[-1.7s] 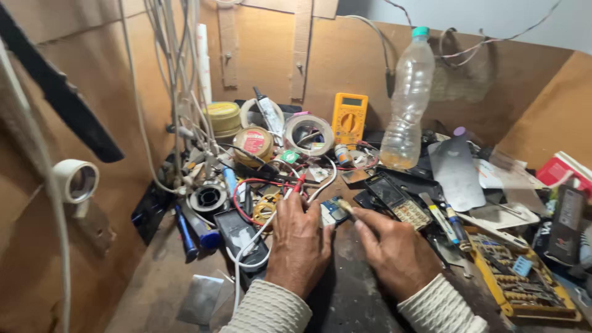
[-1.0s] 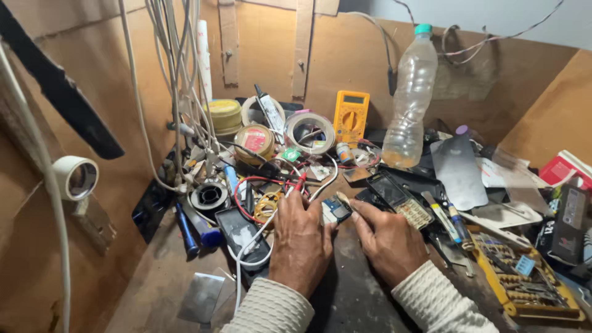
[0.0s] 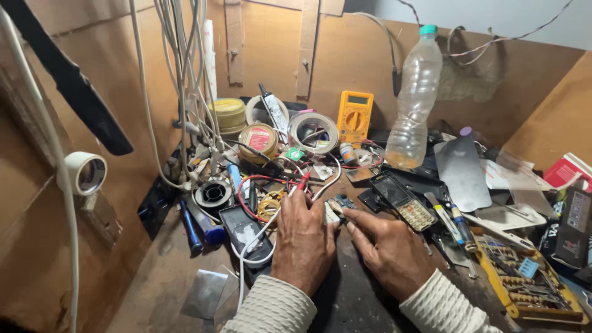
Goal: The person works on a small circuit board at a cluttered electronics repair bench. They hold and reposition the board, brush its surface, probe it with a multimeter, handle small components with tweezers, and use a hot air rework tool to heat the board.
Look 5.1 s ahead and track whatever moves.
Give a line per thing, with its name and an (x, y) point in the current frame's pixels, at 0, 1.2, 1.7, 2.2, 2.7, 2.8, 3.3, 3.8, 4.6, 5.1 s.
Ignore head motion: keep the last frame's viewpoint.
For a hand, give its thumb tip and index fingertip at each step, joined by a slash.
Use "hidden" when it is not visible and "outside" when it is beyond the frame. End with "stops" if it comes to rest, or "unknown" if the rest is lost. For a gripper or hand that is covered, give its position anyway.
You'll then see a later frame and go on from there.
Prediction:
blue phone circuit board: (332, 212) (333, 210) (331, 208) (342, 195) (355, 203) (356, 203) (403, 182) (447, 206) (335, 206) (342, 204)
green and white toothbrush: (343, 215) (357, 228) (409, 230) (408, 245) stops
small metal shield cover: hidden hidden (327, 210) (335, 197) (351, 203) (352, 203) (404, 181) (447, 205) (331, 202) (338, 199)
left hand: (334, 225)/(320, 213) (334, 223)/(319, 212) (336, 223)/(312, 185) (339, 212)/(313, 174) (356, 218)/(335, 173) (355, 220)/(335, 174) (332, 212)/(330, 186) (398, 180)/(376, 165) (313, 188)/(315, 181) (320, 187)/(326, 183)
right hand: (355, 227)/(349, 210) (364, 235)/(360, 220) (402, 234)/(411, 219) (398, 209)/(410, 194) (376, 194)/(369, 193) (376, 197)/(369, 195) (430, 188)/(426, 188) (476, 217)/(472, 215) (360, 210)/(358, 205) (340, 222)/(353, 196)

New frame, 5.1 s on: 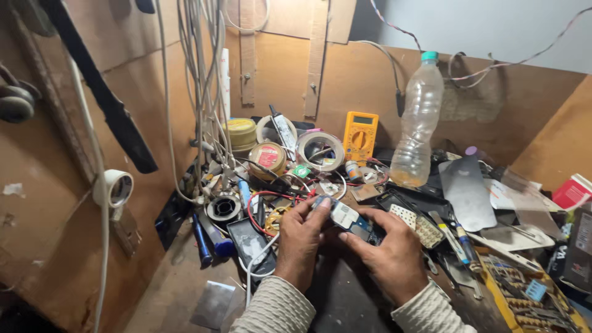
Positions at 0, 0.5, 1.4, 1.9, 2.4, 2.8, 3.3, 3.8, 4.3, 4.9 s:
blue phone circuit board: (348, 220) (348, 216) (310, 195) (275, 189) (271, 189) (274, 189) (293, 191) (329, 230) (331, 231) (340, 237)
small metal shield cover: (344, 216) (346, 213) (306, 188) (268, 185) (263, 185) (266, 184) (288, 183) (330, 223) (333, 222) (343, 228)
thin metal prying tool: hidden hidden hidden hidden hidden hidden (321, 182) (363, 211) (354, 206) (370, 211)
left hand: (326, 203)/(333, 199) (334, 206)/(341, 216) (285, 185)/(304, 176) (249, 186)/(264, 175) (242, 186)/(262, 174) (244, 186)/(264, 175) (269, 181)/(289, 172) (336, 214)/(342, 218) (338, 215)/(346, 214) (350, 222)/(356, 218)
right hand: (346, 238)/(358, 212) (347, 231)/(352, 217) (357, 209)/(350, 216) (315, 207)/(317, 205) (295, 225)/(305, 212) (299, 222)/(299, 209) (323, 183)/(324, 183) (366, 207)/(365, 209) (359, 207)/(355, 204) (379, 201)/(376, 210)

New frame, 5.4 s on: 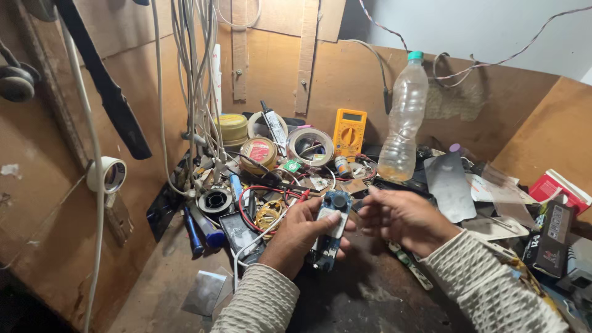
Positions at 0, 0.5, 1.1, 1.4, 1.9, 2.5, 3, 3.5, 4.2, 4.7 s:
blue phone circuit board: (329, 230) (324, 223) (324, 221) (338, 232) (348, 240) (350, 240) (356, 240) (340, 230) (361, 225) (362, 226)
small metal shield cover: (332, 222) (324, 214) (324, 212) (339, 223) (351, 235) (353, 236) (357, 239) (343, 223) (356, 230) (358, 231)
thin metal prying tool: (361, 203) (341, 217) (341, 220) (365, 209) (349, 177) (348, 205) (348, 210) (363, 213) (371, 195) (350, 195)
left hand: (338, 217)/(344, 212) (332, 204)/(334, 201) (329, 203)/(332, 199) (347, 217)/(356, 209) (359, 231)/(362, 225) (360, 233)/(364, 223) (364, 239)/(356, 215) (345, 216)/(351, 211) (367, 230)/(369, 213) (367, 231)/(368, 217)
right hand: (378, 189)/(370, 203) (357, 209)/(347, 219) (356, 213)/(343, 220) (370, 188)/(367, 198) (368, 189)/(350, 177) (364, 210)/(354, 209) (363, 212)/(349, 208) (385, 211)/(384, 225) (372, 194)/(377, 204) (355, 186)/(362, 200)

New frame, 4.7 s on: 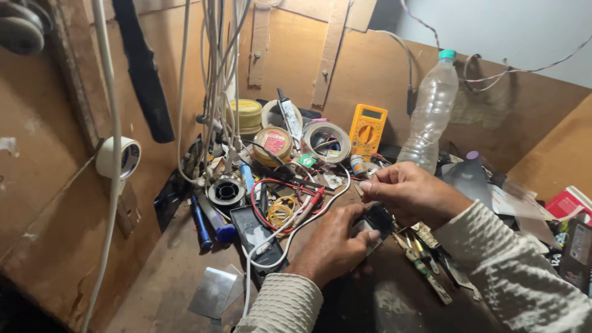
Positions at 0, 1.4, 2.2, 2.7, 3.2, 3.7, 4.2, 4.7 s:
blue phone circuit board: (372, 228) (337, 221) (342, 207) (343, 213) (339, 211) (339, 210) (340, 211) (342, 225)
small metal shield cover: (367, 233) (340, 213) (340, 202) (341, 208) (340, 209) (340, 211) (345, 214) (372, 203)
left hand: (377, 235)/(378, 220) (336, 196)/(341, 197) (316, 188)/(335, 191) (322, 190)/(326, 177) (331, 192)/(330, 180) (331, 193)/(331, 179) (329, 192)/(331, 179) (320, 199)/(326, 192)
right hand: (367, 186)/(373, 202) (379, 223)/(378, 219) (342, 235)/(353, 217) (354, 243)/(360, 222) (351, 226)/(348, 216) (350, 227)/(350, 216) (354, 222)/(360, 217) (385, 207)/(389, 209)

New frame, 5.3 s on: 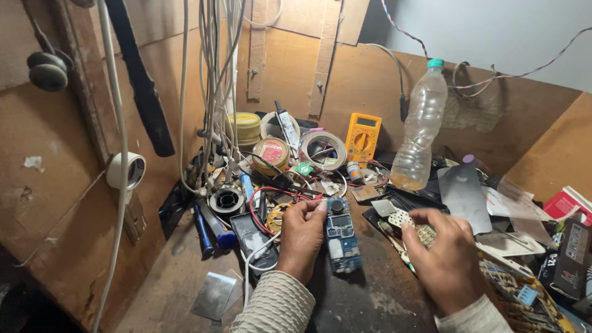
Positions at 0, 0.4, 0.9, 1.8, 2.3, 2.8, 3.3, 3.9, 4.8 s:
left hand: (324, 203)/(328, 205) (334, 213)/(330, 213) (328, 234)/(319, 204) outside/(344, 307) (163, 174)/(152, 160) (207, 146)/(200, 138) (217, 145)/(210, 138) (191, 159)/(182, 150) (230, 218)/(220, 206)
right hand: (406, 228)/(414, 217) (402, 274)/(414, 263) (390, 278)/(402, 267) (397, 264)/(407, 246) (399, 252)/(409, 229) (410, 261)/(432, 228) (408, 249)/(433, 201) (367, 209)/(392, 156) (381, 196)/(410, 152)

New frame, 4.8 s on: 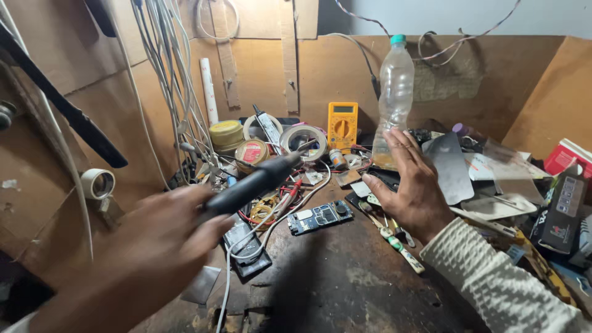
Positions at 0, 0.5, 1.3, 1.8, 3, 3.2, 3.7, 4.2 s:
blue phone circuit board: (320, 217) (320, 217) (320, 217) (325, 227) (323, 222) (323, 222) (322, 224) (334, 220)
hot air gun with red hose: (248, 188) (297, 162) (282, 185) (264, 186) (296, 168) (274, 168) (251, 168) (253, 169)
left hand: (215, 217)/(207, 208) (282, 180)/(289, 169) (298, 160)/(297, 148) (286, 161)/(295, 178) (314, 144)/(309, 159) (299, 152)/(298, 167) (276, 140)/(270, 156) (279, 144)/(272, 159)
right hand: (367, 179)/(388, 131) (314, 189)/(321, 137) (306, 186)/(302, 153) (352, 238)/(336, 194) (366, 230)/(369, 200) (358, 235)/(355, 202) (338, 238)/(333, 202) (348, 240)/(348, 201)

